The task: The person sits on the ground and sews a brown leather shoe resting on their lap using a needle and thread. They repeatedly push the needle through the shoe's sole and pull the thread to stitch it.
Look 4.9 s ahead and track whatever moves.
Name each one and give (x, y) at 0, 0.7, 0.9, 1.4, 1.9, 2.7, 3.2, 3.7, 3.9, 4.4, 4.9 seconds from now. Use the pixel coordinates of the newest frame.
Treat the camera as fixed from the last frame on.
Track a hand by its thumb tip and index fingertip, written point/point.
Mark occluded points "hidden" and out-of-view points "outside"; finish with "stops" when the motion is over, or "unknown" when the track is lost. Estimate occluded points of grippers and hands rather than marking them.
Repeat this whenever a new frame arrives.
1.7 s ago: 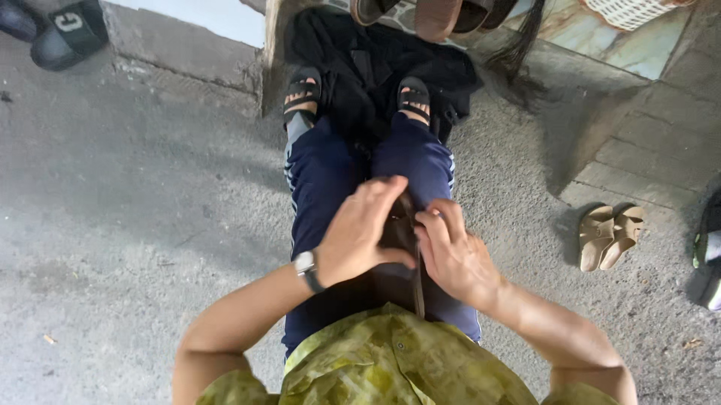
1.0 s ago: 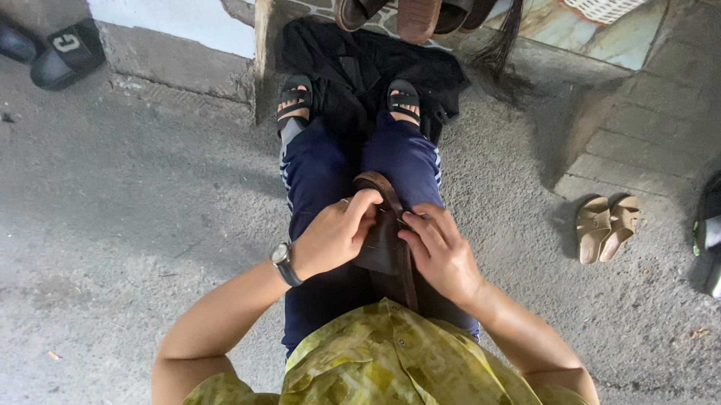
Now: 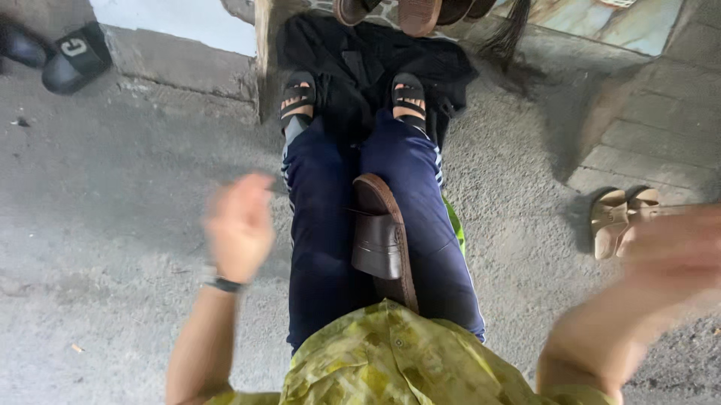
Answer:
sewing awl with metal needle: hidden (422, 222) (415, 245) (428, 219) (402, 216) (408, 228) (409, 223) (408, 227) (414, 233) (429, 249) (485, 274)
dark sewing thread: (344, 209) (385, 217) (377, 216) (358, 213) hidden hidden hidden hidden hidden hidden hidden
left hand: (265, 201)/(275, 182) (355, 222)/(374, 240) (356, 199)/(367, 214) (338, 210)/(338, 186) (409, 251)/(381, 199) (364, 224)/(364, 214) (375, 218)/(385, 219) (375, 224)/(381, 206) (376, 220)/(384, 206) (350, 225)/(377, 216) (339, 224)/(356, 226)
right hand: (639, 241)/(641, 217) (412, 238)/(398, 203) (412, 222)/(394, 207) (431, 224)/(403, 218) (430, 222)/(395, 204) (416, 232)/(407, 218) (415, 229)/(409, 215) (416, 236)/(409, 222) (459, 234)/(426, 218) (411, 256)/(405, 257) (474, 276)/(464, 277)

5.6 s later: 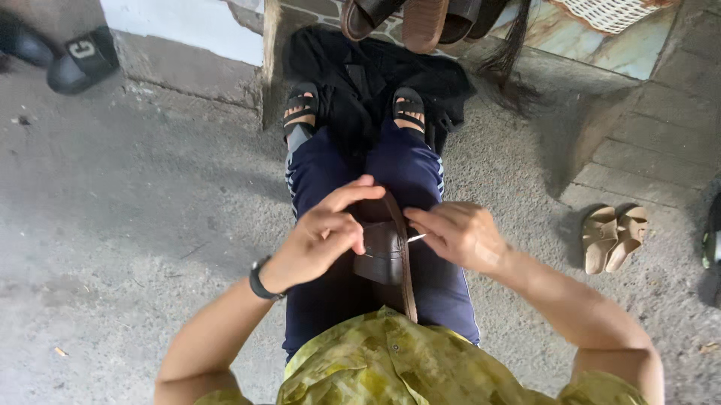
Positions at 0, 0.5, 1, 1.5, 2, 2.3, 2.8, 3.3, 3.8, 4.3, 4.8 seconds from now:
sewing awl with metal needle: (421, 236) (411, 222) (405, 220) (403, 229) (407, 227) (411, 227) (415, 227) (419, 227) (411, 220) (406, 218) (395, 219)
dark sewing thread: (377, 228) (351, 213) (362, 230) (374, 248) (421, 238) (449, 233) (480, 227) (371, 227) (348, 200) hidden hidden
left hand: (360, 229)/(362, 250) (309, 166)/(304, 177) (412, 259)/(390, 206) (370, 244)/(376, 244) (376, 222)/(388, 206) (359, 224)/(385, 205) (292, 214)/(310, 206) (357, 234)/(351, 248) (294, 167)/(303, 163) (402, 250)/(385, 203) (402, 249)/(383, 199)
right hand: (420, 225)/(405, 215) (411, 232)/(391, 207) (436, 232)/(399, 214) (410, 236)/(400, 223) (420, 237)/(407, 222) (435, 260)/(401, 249) (653, 253)/(659, 249) (414, 223)/(401, 203) (419, 227)/(398, 211) (435, 220)/(407, 213) (413, 222)/(396, 211)

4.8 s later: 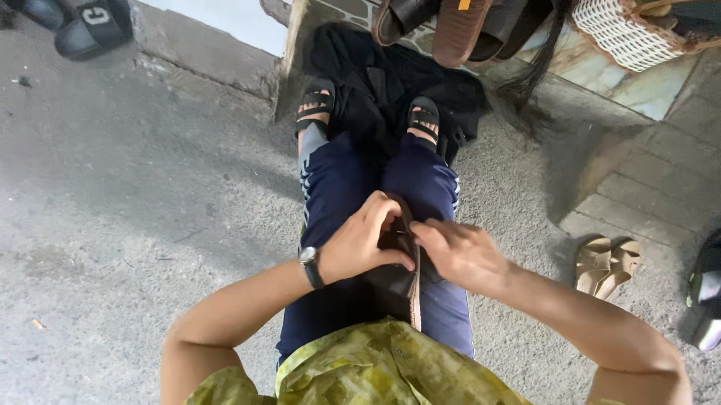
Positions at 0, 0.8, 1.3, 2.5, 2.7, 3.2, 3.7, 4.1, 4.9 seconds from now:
sewing awl with metal needle: (410, 234) (417, 239) hidden (430, 253) (487, 292) (455, 267) (421, 241) (428, 246) (408, 231)
dark sewing thread: hidden hidden hidden (405, 245) (407, 241) (414, 231) (388, 224) hidden hidden
left hand: (415, 266)/(401, 213) (384, 243)/(398, 224) (371, 234)/(399, 221) (372, 231)/(390, 228) (362, 230)/(381, 233) (322, 231)/(322, 193) (371, 188)/(378, 210) (347, 223)/(347, 219) (414, 259)/(395, 210)
right hand: (428, 239)/(412, 226) (428, 251)/(424, 238) (476, 266)/(438, 251) (432, 249)/(427, 247) (465, 286)/(461, 294) (622, 202)/(623, 200) (422, 224)/(400, 216) (423, 265)/(422, 227) (437, 235)/(410, 223)

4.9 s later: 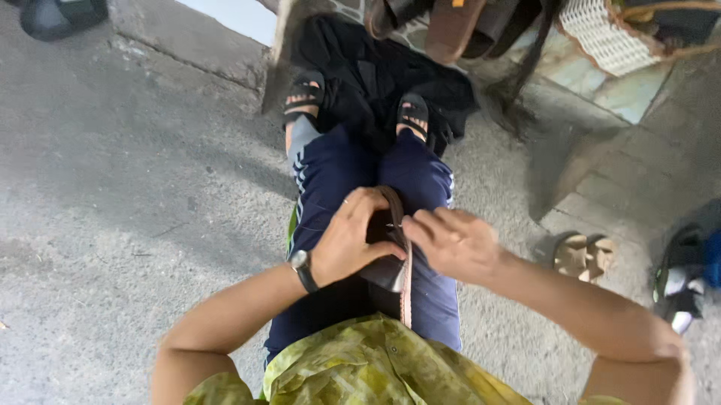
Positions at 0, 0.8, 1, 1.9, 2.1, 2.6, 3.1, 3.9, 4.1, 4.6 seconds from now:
sewing awl with metal needle: (400, 227) (407, 229) (409, 230) (433, 239) (440, 241) (403, 240) (408, 241) (415, 242) (417, 230) (439, 211)
dark sewing thread: hidden (386, 230) (388, 230) (406, 232) (411, 232) (387, 248) (354, 212) (397, 237) (368, 201) (340, 220)
left hand: (407, 255)/(388, 205) (390, 253)/(380, 224) (390, 256)/(381, 222) (414, 234)/(420, 220) (381, 242)/(382, 215) (380, 269)/(391, 211) (245, 184)/(236, 185) (383, 189)/(386, 212) (348, 139)/(356, 158) (194, 186)/(166, 183)
right hand: (429, 231)/(402, 219) (422, 238)/(412, 225) (424, 235)/(412, 227) (494, 253)/(452, 230) (425, 254)/(425, 239) (395, 244)/(389, 242) (594, 264)/(585, 258) (420, 223)/(404, 217) (414, 216)/(397, 205) (441, 213)/(413, 211)

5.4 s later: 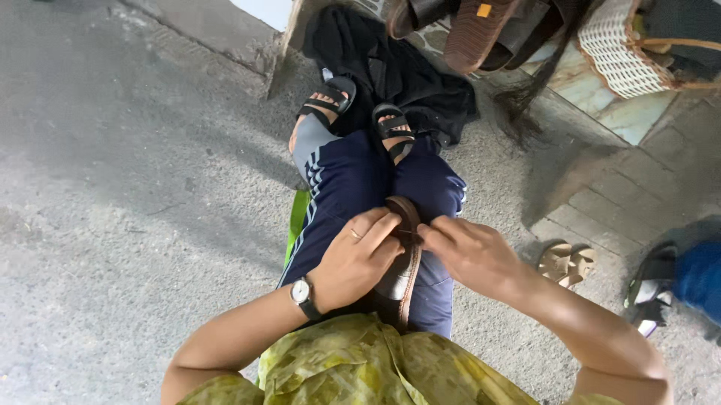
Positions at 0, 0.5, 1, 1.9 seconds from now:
dark sewing thread: (375, 228) (400, 233) stops
left hand: (403, 250)/(399, 248) (395, 254)/(398, 225) (421, 244)/(429, 227) (345, 220)/(340, 222)
right hand: (428, 243)/(422, 234) (430, 247)/(420, 234) (475, 262)/(443, 240) (587, 229)/(584, 214)

